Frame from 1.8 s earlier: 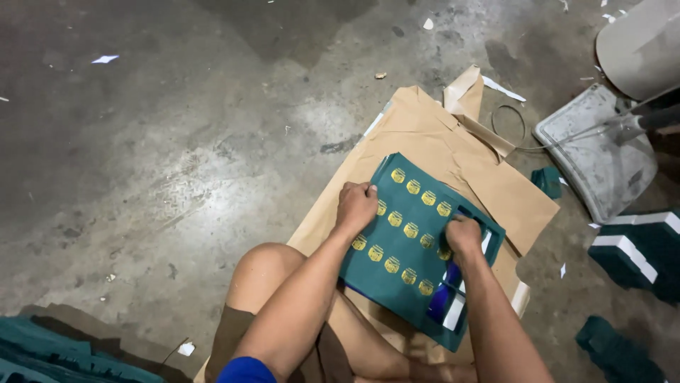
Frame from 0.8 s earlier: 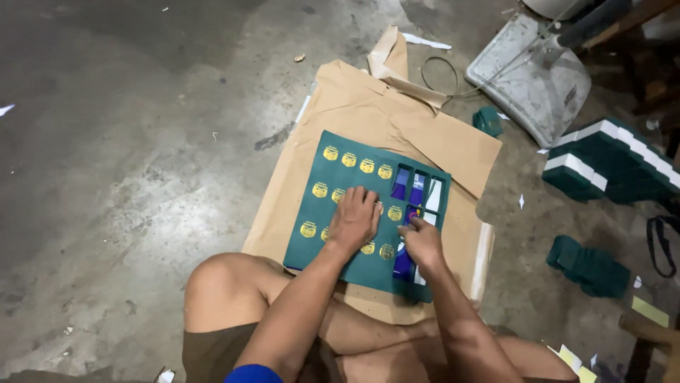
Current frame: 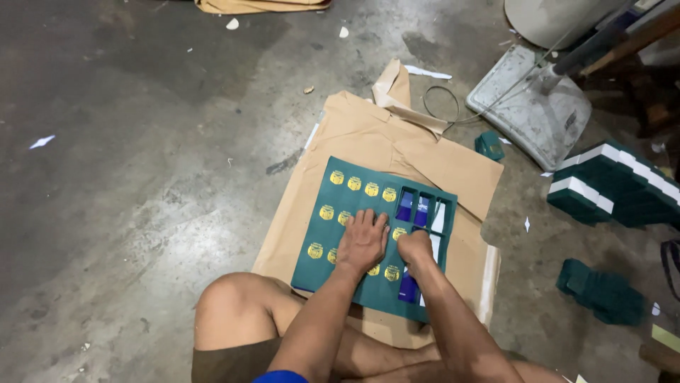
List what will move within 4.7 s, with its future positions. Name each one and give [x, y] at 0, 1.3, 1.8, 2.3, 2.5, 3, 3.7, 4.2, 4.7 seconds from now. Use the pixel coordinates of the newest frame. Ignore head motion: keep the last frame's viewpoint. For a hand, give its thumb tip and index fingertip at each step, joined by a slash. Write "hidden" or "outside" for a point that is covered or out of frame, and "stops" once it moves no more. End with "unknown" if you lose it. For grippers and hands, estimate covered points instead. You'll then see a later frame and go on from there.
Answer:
small stack of green tags: [399, 234] [398, 234] [402, 245] [410, 237] [409, 236] [403, 230] [401, 231] [431, 267] [420, 284]
left hand: [387, 230]/[384, 219] [392, 231]/[398, 208] [391, 236]/[399, 211] [399, 214]/[388, 217] [412, 230]/[393, 229] [403, 220]/[395, 223] [395, 214]/[392, 219] [426, 250]/[418, 245] [378, 250]/[384, 248]
right hand: [404, 238]/[402, 239] [409, 222]/[397, 226] [413, 225]/[402, 223] [409, 219]/[400, 226] [407, 217]/[399, 220] [411, 215]/[405, 223] [416, 240]/[413, 233] [419, 279]/[426, 258] [430, 294]/[460, 265]

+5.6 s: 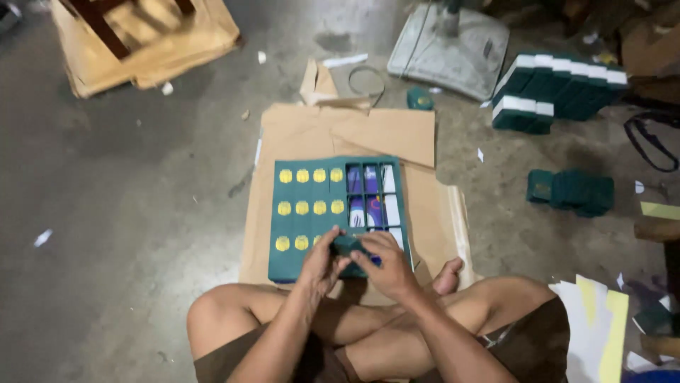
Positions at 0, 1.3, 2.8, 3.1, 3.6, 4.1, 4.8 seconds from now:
small stack of green tags: [347, 247] [346, 233] [333, 235] [343, 226] [336, 234] [338, 236] [342, 242]
left hand: [332, 230]/[341, 235] [318, 215]/[331, 225] [324, 221]/[324, 224] [309, 213]/[317, 203] [316, 217]/[329, 225] [318, 220]/[332, 227] [324, 226]/[336, 231]
right hand: [353, 261]/[357, 246] [358, 232]/[355, 233] [353, 228]/[342, 236] [353, 236]/[353, 229] [349, 236]/[346, 229] [353, 234]/[349, 231] [364, 232]/[362, 239]

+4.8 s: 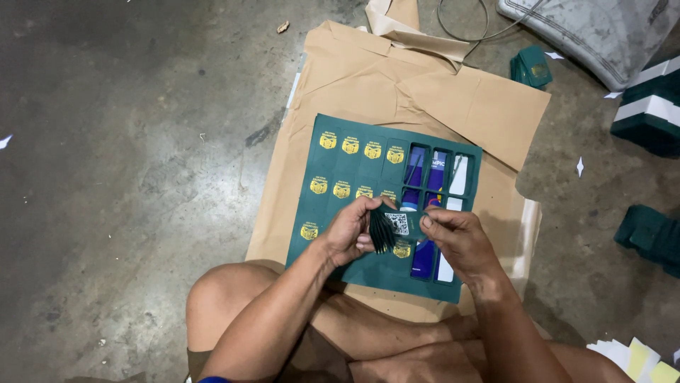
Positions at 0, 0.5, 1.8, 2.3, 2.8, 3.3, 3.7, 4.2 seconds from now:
left hand: [376, 200]/[390, 211] [378, 201]/[389, 215] [380, 201]/[390, 219] [378, 197]/[390, 208] [380, 201]/[391, 213] [381, 202]/[391, 214] [381, 201]/[390, 214] [397, 203]/[397, 202]
right hand: [425, 221]/[421, 229] [425, 222]/[422, 230] [428, 227]/[416, 222] [408, 234]/[400, 210] [431, 223]/[422, 217] [433, 221]/[422, 216] [433, 219]/[421, 217] [415, 230]/[411, 229]

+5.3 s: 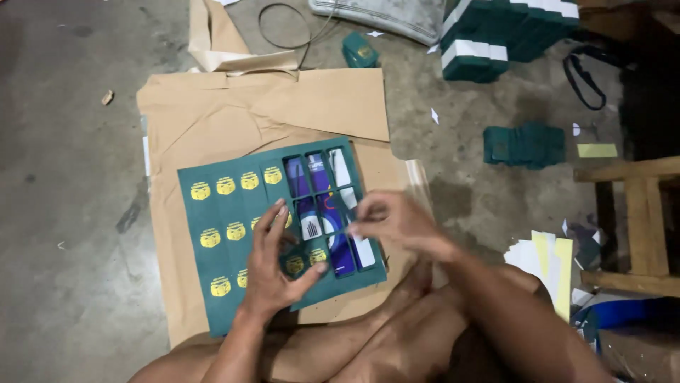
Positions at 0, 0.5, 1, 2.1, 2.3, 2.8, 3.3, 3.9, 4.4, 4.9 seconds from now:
small stack of green tags: hidden [523, 154] [512, 150] [502, 145] [497, 147] stops
left hand: [327, 267]/[283, 209] [313, 251]/[297, 213] [313, 250]/[301, 214] [281, 234]/[276, 217] [255, 221]/[254, 216] [271, 227]/[267, 229] [276, 225]/[269, 228] [276, 225]/[270, 230] [277, 225]/[270, 228] [279, 232]/[273, 235]
right hand: [352, 231]/[361, 224] [505, 155]/[524, 157] [501, 160]/[520, 156] [494, 158]/[512, 146] [467, 157]/[476, 146] [308, 265]/[323, 232] [314, 255]/[322, 242] [319, 218]/[315, 231] [316, 222]/[308, 228] [316, 220]/[307, 228]

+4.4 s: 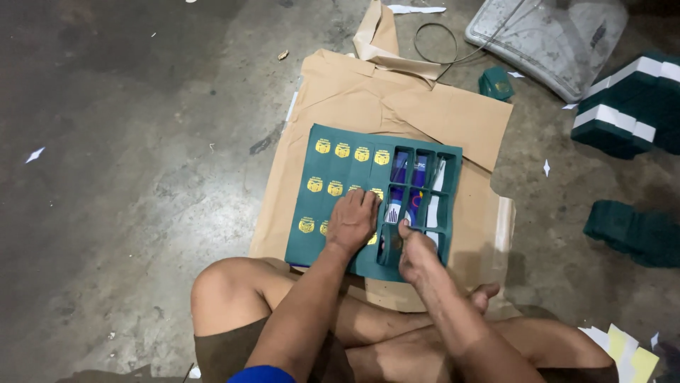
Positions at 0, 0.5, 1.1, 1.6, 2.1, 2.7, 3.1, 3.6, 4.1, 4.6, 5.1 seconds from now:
small stack of green tags: [391, 245] [397, 243] [396, 242] [396, 243] [403, 237] [397, 240] [398, 240] [392, 228] [411, 227] [389, 206] [386, 212]
left hand: [377, 201]/[370, 202] [379, 205]/[371, 208] [403, 231]/[383, 233] [396, 224]/[387, 233] [404, 235]/[385, 219] [398, 226]/[388, 226] [406, 226]/[402, 225] [397, 216]/[390, 208] [415, 238]/[411, 222] [376, 192]/[384, 193] [379, 198]/[384, 205]
right hand: [402, 218]/[392, 221] [402, 217]/[392, 221] [401, 212]/[392, 220] [400, 212]/[402, 224] [405, 213]/[399, 231] [401, 212]/[394, 217] [417, 210]/[396, 217] [389, 254]/[403, 221] [413, 228]/[411, 210] [403, 220]/[396, 196] [400, 222]/[400, 209]

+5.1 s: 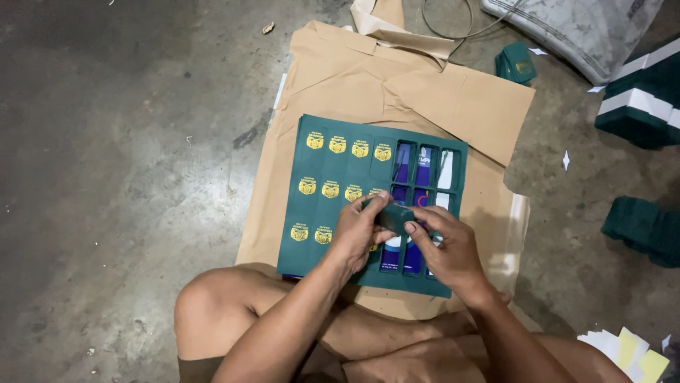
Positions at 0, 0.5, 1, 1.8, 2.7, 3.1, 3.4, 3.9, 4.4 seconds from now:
small stack of green tags: [392, 217] [400, 227] [398, 232] [414, 224] [399, 222] [404, 224] [408, 226] [402, 232] [400, 233]
left hand: [383, 193]/[389, 199] [384, 203]/[399, 217] [389, 208]/[406, 220] [416, 228]/[413, 217] [380, 191]/[391, 211] [383, 199]/[390, 217] [384, 203]/[398, 213] [385, 208]/[405, 215] [388, 206]/[401, 219]
right hand: [407, 225]/[408, 209] [418, 225]/[414, 222] [430, 222]/[422, 227] [433, 228]/[415, 218] [412, 231]/[409, 217] [428, 220]/[422, 221] [435, 218]/[425, 221] stops

